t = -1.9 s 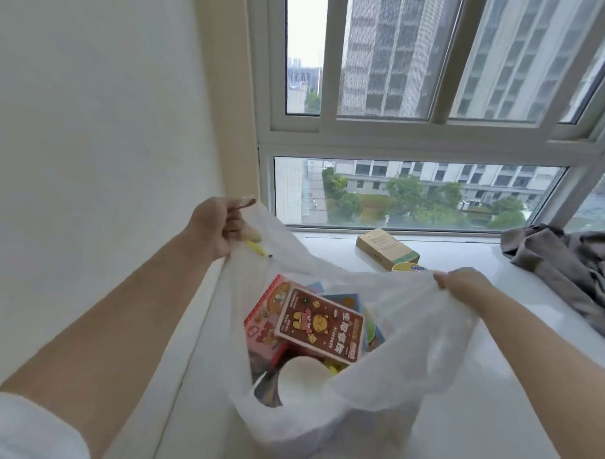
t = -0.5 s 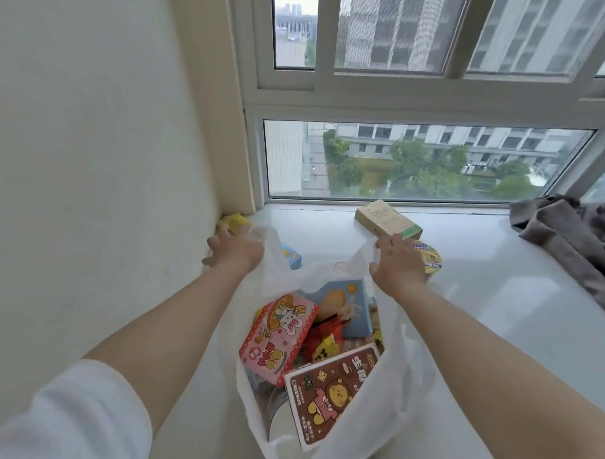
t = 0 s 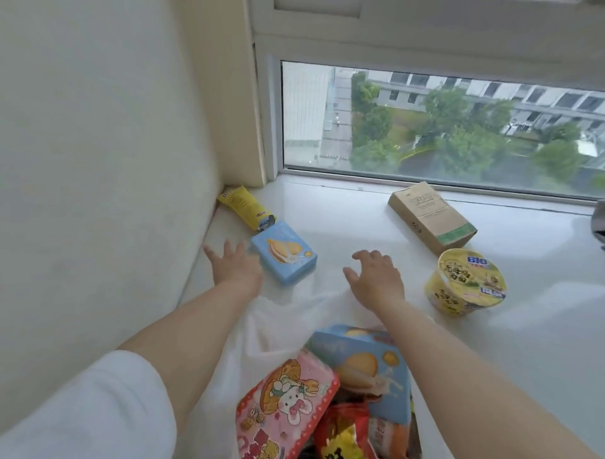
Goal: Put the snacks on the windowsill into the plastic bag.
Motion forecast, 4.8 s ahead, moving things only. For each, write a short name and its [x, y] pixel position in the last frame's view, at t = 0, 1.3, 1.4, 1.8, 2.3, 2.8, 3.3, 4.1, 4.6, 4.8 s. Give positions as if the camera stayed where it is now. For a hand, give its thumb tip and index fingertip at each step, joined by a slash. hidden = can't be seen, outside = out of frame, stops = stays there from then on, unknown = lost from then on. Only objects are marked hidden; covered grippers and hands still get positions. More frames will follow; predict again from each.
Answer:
white plastic bag: [302, 379] [302, 379] [302, 379] [302, 379] [302, 379] [302, 379] [302, 379] [343, 365] [349, 377] [348, 385]
yellow snack packet: [247, 208] [249, 204] [250, 211] [280, 186] [350, 269] outside outside [455, 447] stops
light blue biscuit box: [284, 252] [302, 245] [306, 246] [342, 220] [494, 316] outside outside outside outside outside
left hand: [248, 263]/[253, 252] [257, 229]/[253, 207] [261, 238]/[240, 206] [286, 207]/[261, 174] [341, 338]/[326, 228] outside/[377, 448] outside/[443, 419] outside outside outside
right hand: [346, 263]/[352, 252] [292, 267]/[311, 233] [293, 266]/[313, 232] [330, 218]/[348, 215] [481, 334]/[468, 267] outside/[558, 353] outside/[549, 398] outside/[345, 391] [315, 458]/[312, 383] [425, 429]/[434, 391]

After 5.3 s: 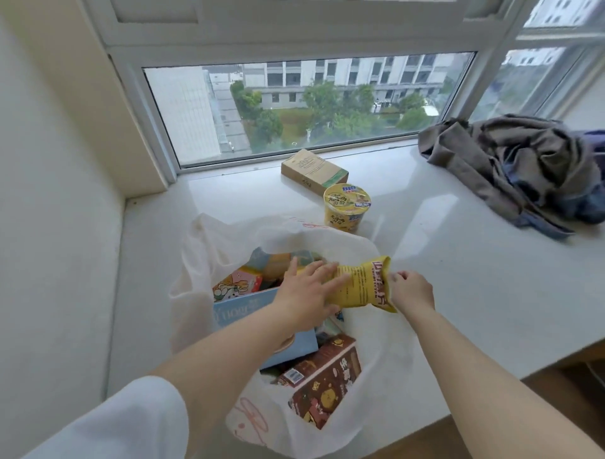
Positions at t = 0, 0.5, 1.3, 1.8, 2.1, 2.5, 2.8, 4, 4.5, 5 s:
white plastic bag: [288, 336] [293, 329] [279, 320] [279, 331] [272, 340] [289, 332] stops
yellow snack packet: [352, 286] [350, 291] [329, 272] [316, 302] stops
yellow instant noodle cup: [346, 207] [346, 207] [346, 207] [346, 207] [346, 207] [346, 204] [341, 209] [289, 186] [290, 181] [295, 172]
brown cardboard box with green stripe: [314, 172] [314, 172] [314, 172] [314, 172] [314, 172] [314, 172] [314, 172] [323, 177] [322, 205] [331, 188]
left hand: [340, 301]/[349, 269] [336, 297]/[350, 280] [336, 270]/[342, 250] [325, 221]/[325, 206] [324, 200]/[322, 209] [338, 195]/[325, 192] [330, 194]/[322, 202] [276, 189]/[283, 191] [280, 183]/[277, 196] [281, 178]/[278, 190]
right hand: [397, 275]/[391, 282] [408, 236]/[399, 242] [380, 209]/[375, 215] [390, 247]/[385, 244] [372, 230]/[368, 231] [368, 198]/[371, 196] [364, 194]/[359, 201] [324, 191]/[327, 192] [320, 196]/[336, 200] [333, 181]/[339, 185]

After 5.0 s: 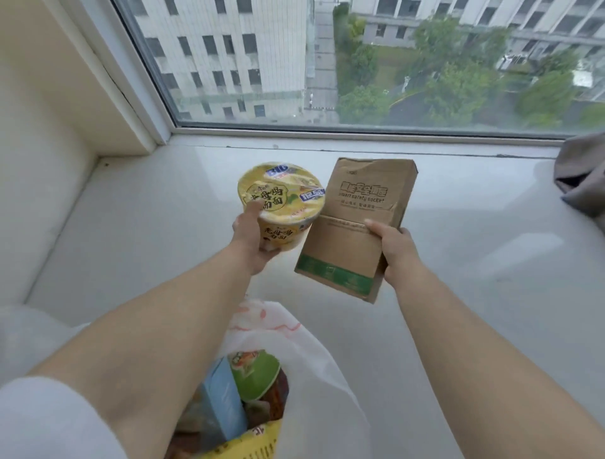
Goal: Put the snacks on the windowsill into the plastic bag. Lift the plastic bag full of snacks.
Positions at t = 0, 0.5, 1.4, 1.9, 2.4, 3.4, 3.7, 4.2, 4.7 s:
white plastic bag: [260, 388] [260, 388] [260, 388] [260, 388] [219, 397] [199, 373] [216, 403] [254, 386] [254, 372]
yellow instant noodle cup: [281, 204] outside outside hidden hidden hidden hidden hidden hidden
brown cardboard box with green stripe: [357, 227] [350, 235] outside outside hidden hidden hidden hidden hidden
left hand: [267, 198]/[267, 210] [55, 250]/[128, 227] outside outside outside unknown
right hand: [361, 222]/[374, 226] [370, 251]/[374, 216] outside outside outside outside outside outside outside

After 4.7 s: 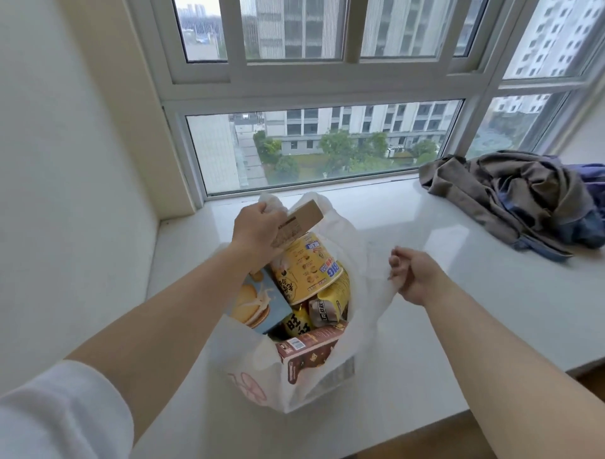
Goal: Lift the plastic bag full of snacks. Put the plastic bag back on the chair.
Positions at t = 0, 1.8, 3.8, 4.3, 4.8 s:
white plastic bag: [302, 308] [272, 344] outside hidden hidden
light blue biscuit box: [255, 301] [245, 335] hidden hidden hidden
yellow instant noodle cup: [306, 268] [284, 274] hidden hidden hidden
brown cardboard box with green stripe: [291, 227] [217, 276] hidden hidden hidden
left hand: [282, 207]/[282, 214] [123, 167]/[156, 188] unknown
right hand: [390, 248]/[391, 250] [263, 145]/[247, 168] unknown

